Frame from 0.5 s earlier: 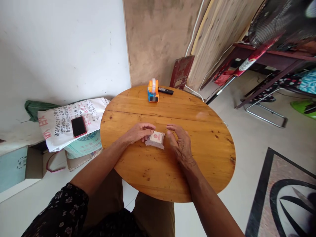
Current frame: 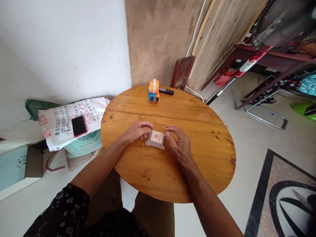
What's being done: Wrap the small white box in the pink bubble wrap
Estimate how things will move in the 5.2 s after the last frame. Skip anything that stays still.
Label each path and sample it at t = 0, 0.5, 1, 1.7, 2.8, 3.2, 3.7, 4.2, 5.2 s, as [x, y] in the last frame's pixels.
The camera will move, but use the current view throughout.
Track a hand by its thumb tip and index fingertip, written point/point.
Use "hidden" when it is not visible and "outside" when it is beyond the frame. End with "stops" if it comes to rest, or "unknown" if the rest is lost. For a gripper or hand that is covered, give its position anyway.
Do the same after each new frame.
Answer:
left hand: [150, 130]/[153, 129] [151, 131]/[152, 129] [153, 133]/[154, 131] [153, 132]/[153, 133] [153, 132]/[155, 130] [155, 131]/[157, 131] [155, 131]/[156, 132] [154, 133]/[155, 131] [156, 135]/[155, 134]
right hand: [168, 133]/[165, 131] [165, 133]/[163, 131] [161, 134]/[158, 132] [160, 136]/[160, 128] [157, 142]/[158, 128] [158, 142]/[158, 128] [158, 142]/[158, 128] [157, 141]/[157, 129] [161, 131]/[157, 134]

